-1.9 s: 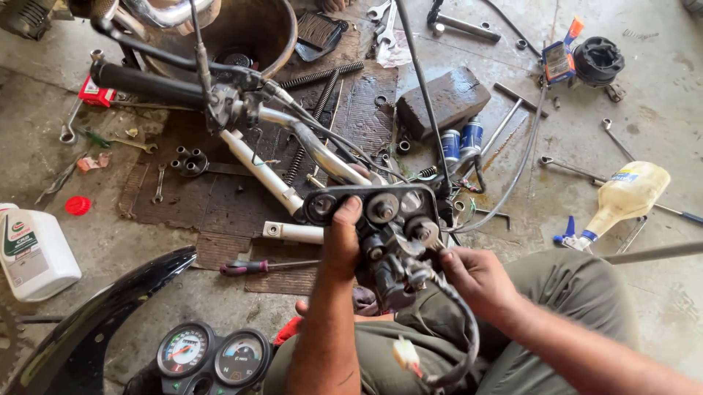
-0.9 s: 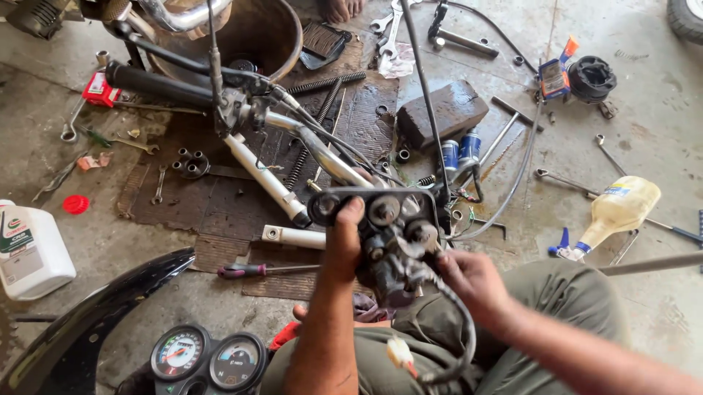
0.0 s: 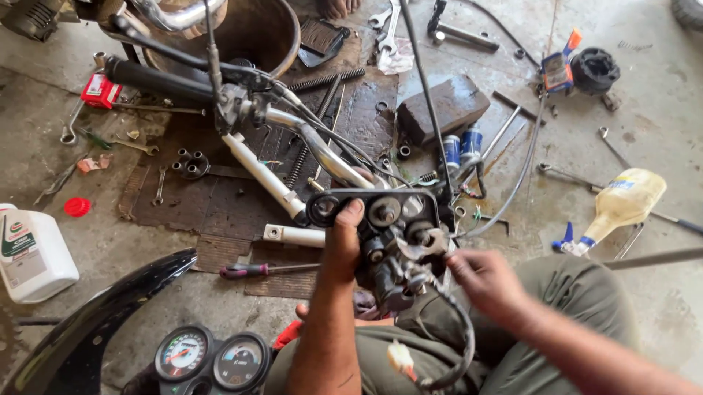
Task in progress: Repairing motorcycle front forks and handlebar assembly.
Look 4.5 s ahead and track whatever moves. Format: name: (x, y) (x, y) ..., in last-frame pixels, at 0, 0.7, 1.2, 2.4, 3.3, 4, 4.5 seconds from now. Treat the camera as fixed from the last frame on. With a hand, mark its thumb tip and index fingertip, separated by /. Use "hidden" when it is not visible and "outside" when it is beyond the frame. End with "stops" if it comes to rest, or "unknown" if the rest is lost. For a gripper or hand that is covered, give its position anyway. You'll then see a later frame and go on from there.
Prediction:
silver open-end wrench: (445, 250) (446, 253) (455, 225) (451, 235) (453, 231) (451, 229) (449, 254)
right hand: (452, 257)/(454, 269) (445, 257)/(453, 273) (451, 238)/(490, 227) (450, 245)/(485, 239) (452, 246)/(498, 234) (447, 247)/(491, 230) (443, 251)/(451, 264)

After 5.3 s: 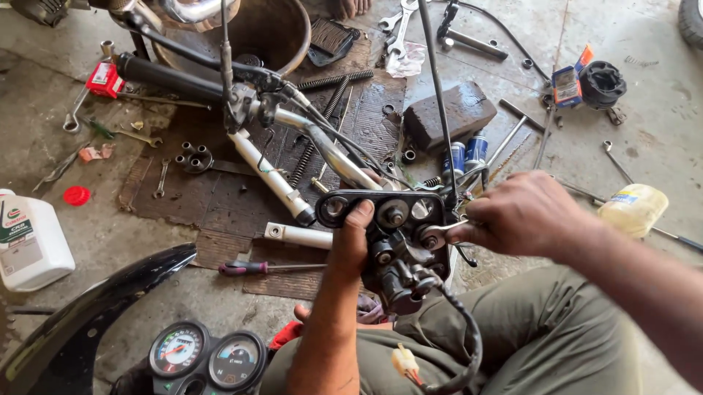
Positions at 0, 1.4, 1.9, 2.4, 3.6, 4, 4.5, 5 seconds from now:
motorcycle handlebar assembly with black top plate and ignition lock: (388, 213) (407, 209) (398, 213) (398, 213) (399, 216) (398, 214) (399, 205) (398, 207)
silver open-end wrench: (458, 226) (512, 233) (467, 221) (470, 222) (469, 229) (469, 231) (468, 185) (436, 196)
left hand: (370, 204)/(376, 179) (393, 201)/(393, 181) (382, 205)/(384, 178) (380, 207)/(380, 177) (380, 207)/(379, 176) (379, 206)/(378, 176) (386, 197)/(389, 181) (384, 200)/(387, 185)
right hand: (456, 248)/(507, 233) (502, 247)/(519, 241) (462, 240)/(502, 219) (462, 240)/(507, 210) (457, 247)/(502, 223) (451, 247)/(494, 230) (460, 204)/(505, 181) (429, 215)/(463, 197)

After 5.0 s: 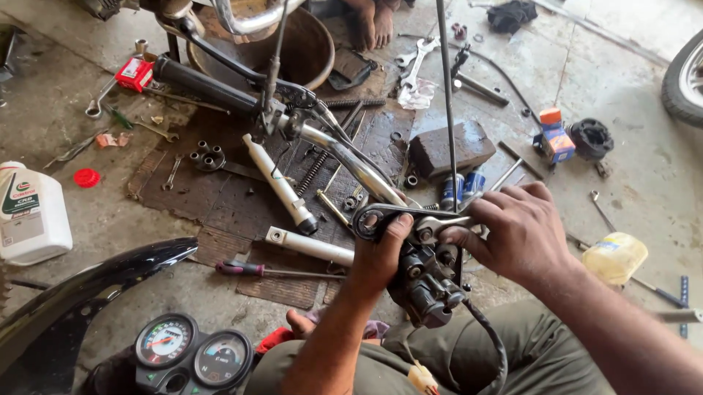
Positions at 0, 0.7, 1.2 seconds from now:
motorcycle handlebar assembly with black top plate and ignition lock: (415, 228) (419, 234) (432, 237)
silver open-end wrench: (453, 223) (459, 230) (473, 235)
left hand: (403, 220)/(406, 206) (405, 225)/(408, 201) (419, 227)/(422, 203)
right hand: (445, 239)/(478, 226) (450, 242)/(489, 232) (460, 247)/(499, 237)

